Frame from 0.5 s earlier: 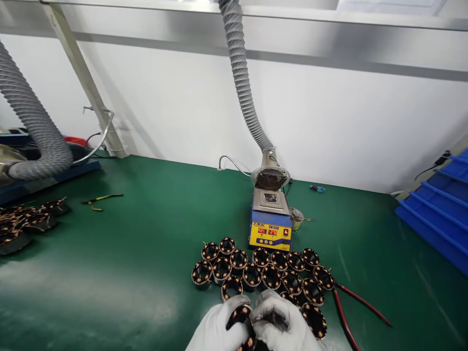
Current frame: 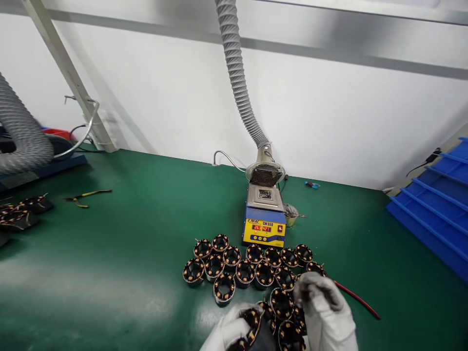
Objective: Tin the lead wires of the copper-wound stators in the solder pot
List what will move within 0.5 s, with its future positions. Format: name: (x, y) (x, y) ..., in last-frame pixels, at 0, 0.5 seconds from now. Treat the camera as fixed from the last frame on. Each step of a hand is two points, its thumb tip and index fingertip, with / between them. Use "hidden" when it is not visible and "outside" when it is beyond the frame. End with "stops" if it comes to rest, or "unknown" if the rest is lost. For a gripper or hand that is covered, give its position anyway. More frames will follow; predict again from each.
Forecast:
left hand: (260, 342)/(265, 347) outside/(270, 306)
right hand: (303, 290)/(304, 284) (273, 320)/(258, 307)

